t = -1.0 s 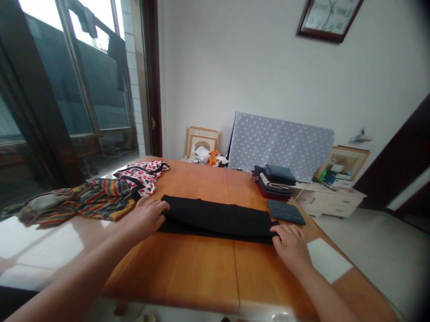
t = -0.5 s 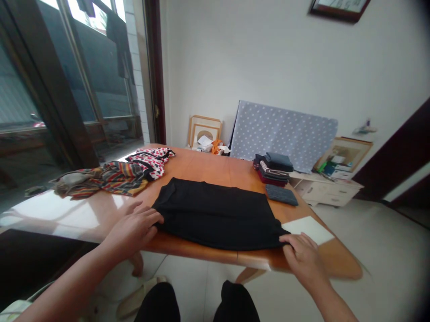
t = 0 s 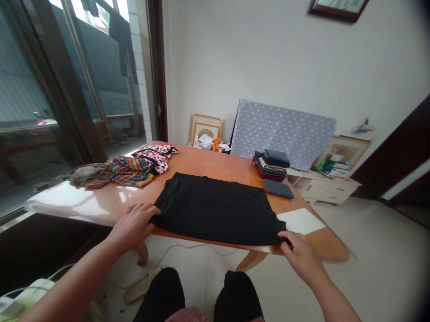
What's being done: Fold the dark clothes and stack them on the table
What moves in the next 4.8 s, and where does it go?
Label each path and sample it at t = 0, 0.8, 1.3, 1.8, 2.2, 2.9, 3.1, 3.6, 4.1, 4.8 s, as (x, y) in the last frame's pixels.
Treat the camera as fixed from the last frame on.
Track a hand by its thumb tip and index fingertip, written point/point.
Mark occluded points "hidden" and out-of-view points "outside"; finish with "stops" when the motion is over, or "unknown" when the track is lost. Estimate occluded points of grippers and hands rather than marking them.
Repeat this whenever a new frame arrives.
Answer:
black garment: (216, 210) (219, 201) (219, 197) (218, 197) (217, 196) (218, 200) stops
left hand: (151, 224)/(161, 216) (160, 196)/(161, 196) (168, 179)/(167, 179) (170, 186)/(165, 187) (187, 194)/(189, 186) (188, 180)/(190, 173) (188, 180)/(189, 177) (182, 183)/(184, 182) (173, 194)/(176, 193) (172, 194)/(176, 193)
right hand: (287, 245)/(280, 238) (284, 216)/(281, 214) (276, 203)/(274, 202) (274, 205)/(275, 206) (259, 205)/(261, 197) (250, 190)/(248, 183) (249, 191)/(247, 189) (258, 199)/(256, 196) (262, 210)/(257, 207) (272, 210)/(268, 208)

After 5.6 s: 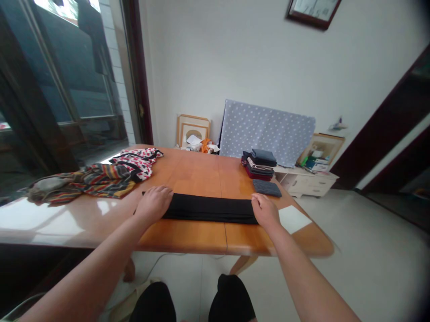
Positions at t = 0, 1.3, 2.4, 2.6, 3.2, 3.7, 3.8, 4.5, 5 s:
black garment: (207, 208) (202, 209) (199, 206) (199, 208) (187, 206) (183, 206) stops
right hand: (254, 199)/(251, 196) (259, 206)/(264, 212) unknown

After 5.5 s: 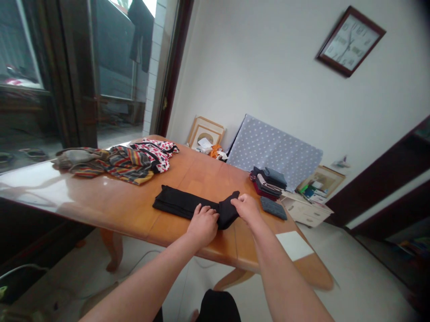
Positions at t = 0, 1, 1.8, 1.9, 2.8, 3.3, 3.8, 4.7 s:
black garment: (193, 205) (192, 206) (194, 203) (194, 204) (190, 207) (192, 203) (213, 210) (217, 213)
left hand: (216, 222)/(221, 220) (185, 217)/(194, 204) (197, 219)/(201, 216) (190, 219)/(199, 214) unknown
right hand: (234, 201)/(237, 206) (217, 209)/(218, 206) (222, 225)/(216, 218) (221, 228)/(217, 219) (200, 213)/(202, 202) (200, 213)/(202, 202) (231, 200)/(226, 201) (231, 207)/(229, 204)

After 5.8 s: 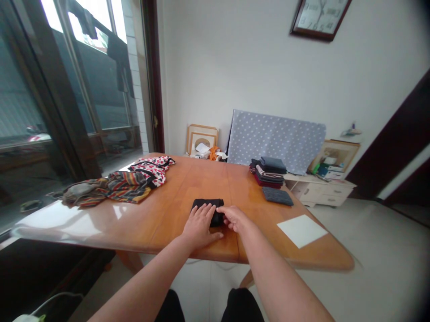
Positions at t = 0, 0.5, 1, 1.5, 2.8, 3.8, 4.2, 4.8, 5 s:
black garment: (211, 210) (205, 217) (203, 261) (211, 321) outside outside outside outside outside
left hand: (221, 236)/(217, 208) (201, 211)/(204, 204) (185, 242)/(200, 239) (189, 299)/(207, 264) outside/(212, 292) outside/(217, 304) outside/(220, 297) outside/(233, 314) outside/(231, 304)
right hand: (216, 208)/(220, 211) (234, 198)/(231, 203) (239, 234)/(219, 248) outside/(242, 265) outside/(236, 314) outside outside outside outside/(241, 318)

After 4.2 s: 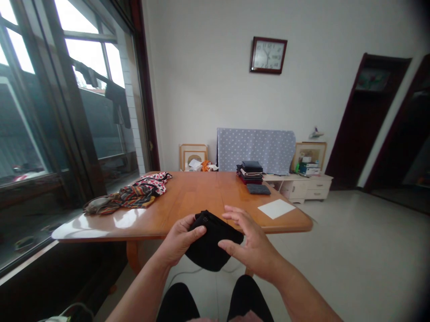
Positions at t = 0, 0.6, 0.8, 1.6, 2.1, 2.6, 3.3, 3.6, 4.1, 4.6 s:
black garment: (212, 242) (213, 253) (212, 250) (219, 255) (220, 264) (228, 253) (228, 251) (227, 255) (226, 247) (226, 252)
left hand: (206, 229)/(208, 223) (214, 240)/(216, 229) (212, 232)/(214, 225) (218, 236)/(221, 227) (224, 242)/(225, 236) (199, 215)/(216, 222) (215, 240)/(221, 225) (217, 238)/(220, 227) (204, 221)/(219, 223) (213, 228)/(217, 226)
right hand: (224, 245)/(224, 217) (217, 240)/(215, 235) (218, 237)/(218, 225) (222, 239)/(220, 216) (224, 257)/(217, 227) (237, 247)/(228, 235) (238, 244)/(230, 231) (237, 249)/(230, 236) (235, 240)/(229, 229) (234, 244)/(228, 234)

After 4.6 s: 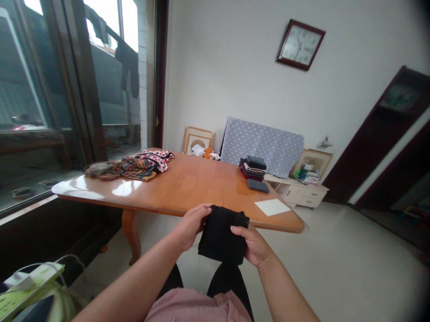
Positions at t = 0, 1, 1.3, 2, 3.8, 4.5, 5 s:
black garment: (223, 235) (222, 220) (220, 221) (227, 225) (235, 218) (241, 220) (242, 221)
left hand: (214, 211)/(217, 210) (215, 208)/(217, 208) (213, 207)/(217, 210) (223, 208)/(224, 213) (216, 215)/(218, 212) (231, 222)/(227, 213) (235, 223)/(234, 218)
right hand: (233, 230)/(227, 219) (234, 216)/(231, 215) (234, 218)/(230, 217) (242, 214)/(232, 216) unknown

